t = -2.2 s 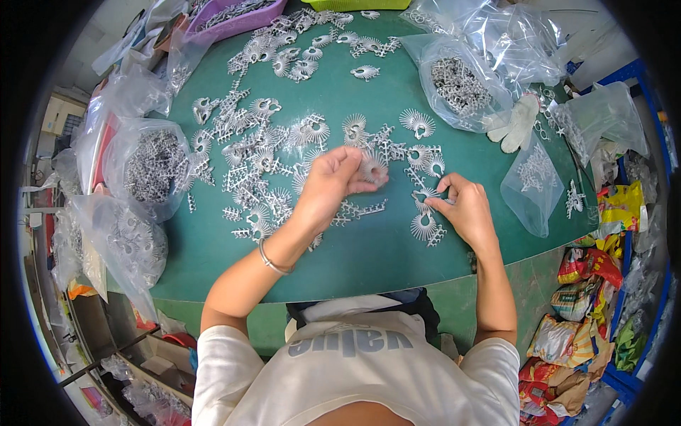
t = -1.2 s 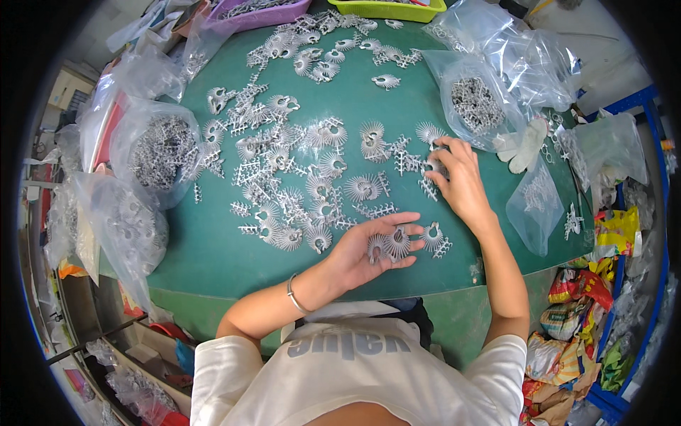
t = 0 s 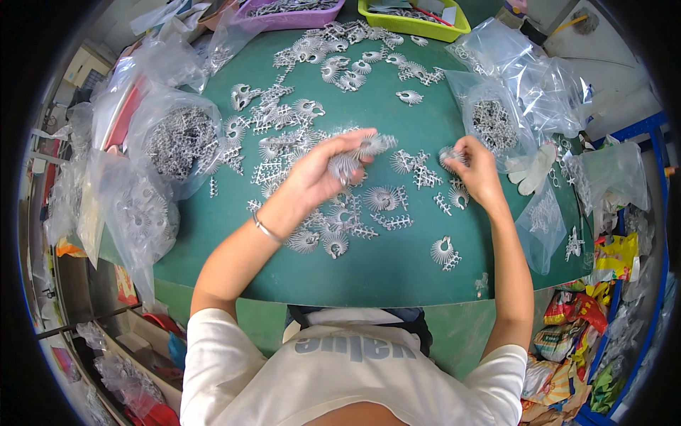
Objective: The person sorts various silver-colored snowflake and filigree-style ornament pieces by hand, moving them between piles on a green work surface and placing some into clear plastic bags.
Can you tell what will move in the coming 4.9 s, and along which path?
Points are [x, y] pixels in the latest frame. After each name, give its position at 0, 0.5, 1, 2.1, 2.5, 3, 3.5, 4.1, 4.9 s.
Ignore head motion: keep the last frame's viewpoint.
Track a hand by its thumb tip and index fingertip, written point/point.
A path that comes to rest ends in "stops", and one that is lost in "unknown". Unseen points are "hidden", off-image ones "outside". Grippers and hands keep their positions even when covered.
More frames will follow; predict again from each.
stack of silver fan-shaped ornaments: [353, 160] [358, 217] [351, 198] [340, 210] [350, 219] [355, 222] [355, 235] [357, 234] [338, 232]
small bunch of silver fan ornaments: [451, 158] [420, 200] [407, 205] hidden hidden hidden hidden hidden hidden
left hand: [354, 142]/[373, 132] [358, 196]/[377, 183] [358, 197]/[370, 175] [324, 180]/[347, 165] [350, 193]/[360, 177] [357, 202]/[374, 180] [363, 200]/[377, 205] [358, 197]/[383, 199] [357, 236]/[362, 225]
right hand: [445, 162]/[456, 150] [408, 174]/[401, 170] [387, 216]/[390, 203] [358, 199]/[357, 192] [358, 145]/[357, 134] [351, 161]/[358, 138] [384, 143]/[393, 145] [389, 178]/[381, 160] [389, 206]/[390, 183]

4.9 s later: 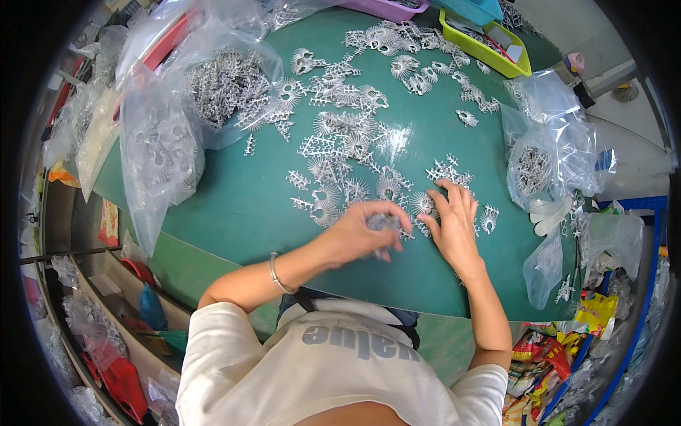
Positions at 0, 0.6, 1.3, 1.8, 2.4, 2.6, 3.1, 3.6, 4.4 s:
stack of silver fan-shaped ornaments: [381, 226] [371, 213] [359, 198] [324, 186] [318, 144] [316, 132] [313, 105] [317, 125] [346, 162]
silver fan-shaped ornament: [421, 203] [443, 208] hidden hidden hidden hidden hidden hidden hidden
handful of silver fan ornaments: hidden hidden hidden hidden hidden hidden [411, 154] [384, 154] [416, 186]
left hand: [400, 235]/[406, 225] [371, 190]/[387, 181] [367, 159]/[391, 172] [330, 170]/[342, 154] [300, 144]/[308, 129] [315, 126]/[319, 110] [325, 114]/[319, 105] [343, 133]/[338, 132] [364, 169]/[374, 150]
right hand: [426, 213]/[435, 193] [442, 212]/[440, 199] [396, 179]/[396, 163] [402, 179]/[402, 172] [357, 149]/[368, 134] [362, 151]/[369, 131] [408, 121]/[404, 135] [361, 153]/[368, 153] [405, 161]/[404, 164]

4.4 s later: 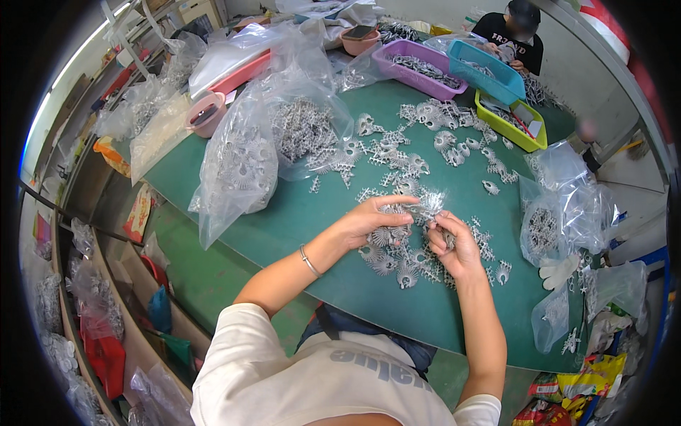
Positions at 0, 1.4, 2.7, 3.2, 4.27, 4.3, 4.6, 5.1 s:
stack of silver fan-shaped ornaments: [394, 211] hidden [391, 207] [394, 209] [376, 203] [377, 202] [374, 198] [413, 232]
handful of silver fan ornaments: [446, 236] [449, 208] [456, 220] [438, 232] [457, 229] [456, 230] [457, 231] hidden
left hand: [408, 218]/[416, 204] [394, 166]/[394, 149] [406, 211]/[406, 196] [412, 215]/[410, 215] [393, 192]/[400, 185] [390, 188]/[400, 183] [374, 166]/[393, 173] [418, 225]/[420, 208]
right hand: [439, 216]/[438, 218] [431, 208]/[435, 206] [445, 213]/[451, 216] [423, 218]/[430, 219] [461, 214]/[456, 205] [461, 215]/[455, 203] [465, 213]/[454, 207] [430, 224]/[423, 219]

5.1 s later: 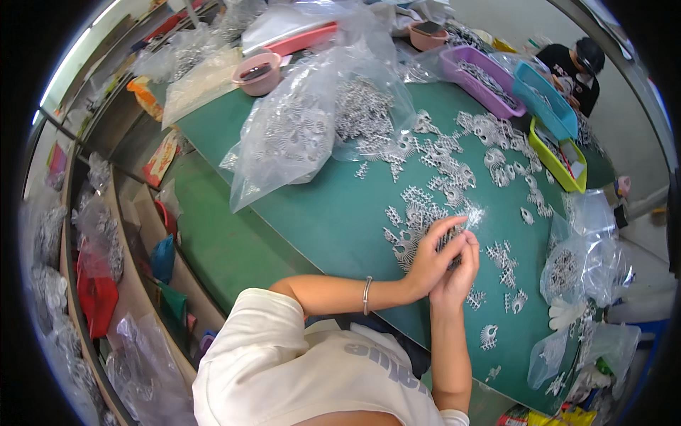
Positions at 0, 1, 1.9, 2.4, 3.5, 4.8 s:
clear plastic bag of fan-shaped ornaments: [285, 136] [285, 136] [286, 130] [268, 116] [299, 136] [289, 126]
stack of silver fan-shaped ornaments: [451, 243] [266, 190] hidden hidden hidden hidden
left hand: [459, 237]/[463, 220] [255, 166]/[273, 153] [228, 127]/[216, 130] [205, 31]/[213, 47] [262, 137]/[262, 116] [403, 225]/[415, 210]
right hand: [469, 238]/[463, 232] [297, 164]/[308, 111] [339, 128]/[335, 130] [315, 68]/[325, 64] [382, 115]/[377, 108] [432, 287]/[445, 282]

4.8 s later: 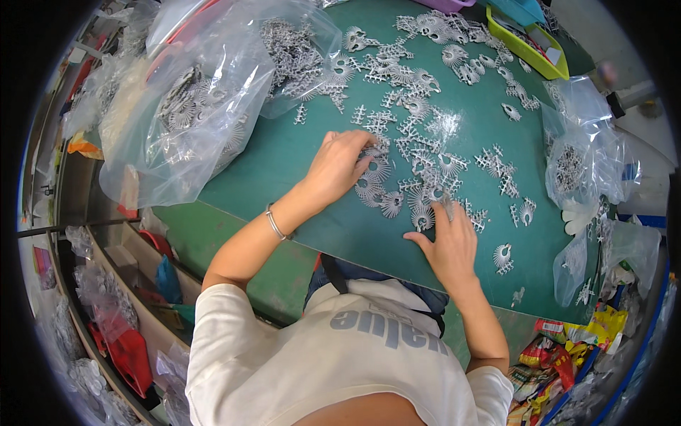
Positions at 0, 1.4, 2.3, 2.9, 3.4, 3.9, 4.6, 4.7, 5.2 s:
small stack of silver fan-shaped ornaments: hidden hidden hidden [395, 207] [384, 203] [374, 186] [353, 182] [350, 181] [336, 178]
few silver fan ornaments: hidden hidden hidden hidden hidden [502, 213] [483, 210] [480, 209] [463, 207]
left hand: [368, 159]/[376, 139] [390, 179]/[401, 159] [390, 226]/[430, 184] [383, 203]/[413, 192] [397, 206]/[395, 193] [375, 165]/[382, 168] [373, 207]/[377, 189] [372, 201]/[375, 186] [325, 145]/[357, 150]
right hand: [423, 220]/[437, 211] [444, 202]/[443, 206] [436, 216]/[435, 217] [472, 211]/[476, 211] [505, 218]/[504, 210] [511, 206]/[512, 201] [413, 210]/[423, 205] [429, 205]/[436, 206] [471, 184]/[459, 188]

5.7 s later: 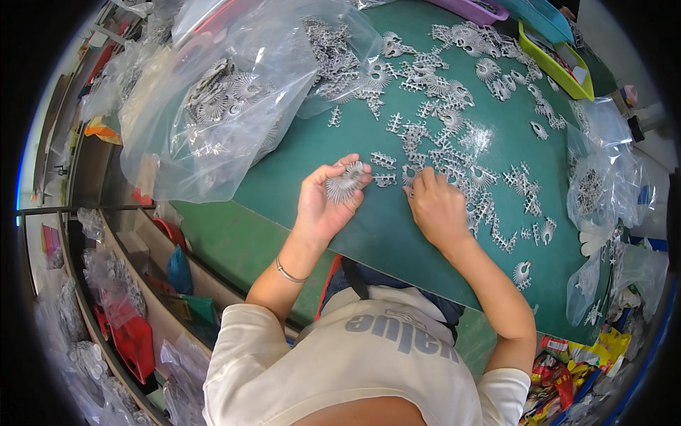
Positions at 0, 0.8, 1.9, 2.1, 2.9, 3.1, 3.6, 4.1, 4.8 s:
small stack of silver fan-shaped ornaments: [344, 184] [407, 230] hidden hidden hidden hidden hidden hidden hidden
silver filigree ornament: [548, 230] [548, 230] [548, 230] [548, 230] [548, 230] [548, 230] [550, 236] [545, 233] [559, 245]
cluster of silver branch-shaped pieces: [524, 186] [524, 186] [524, 186] [524, 186] [503, 203] [510, 203] [514, 216] stops
left hand: [342, 166]/[355, 156] [413, 192]/[427, 197] [434, 177]/[451, 135] [434, 181]/[431, 143] [425, 215]/[456, 208] [429, 222]/[461, 216] [442, 232]/[462, 218] [469, 188]/[476, 166] [472, 174]/[473, 169]
right hand: [410, 193]/[419, 187] [415, 237]/[426, 206] [478, 242]/[489, 220] [525, 224]/[543, 204] [494, 210]/[507, 190] [504, 211]/[517, 197] [544, 223]/[546, 228] [539, 239]/[553, 226] [562, 229]/[557, 233]

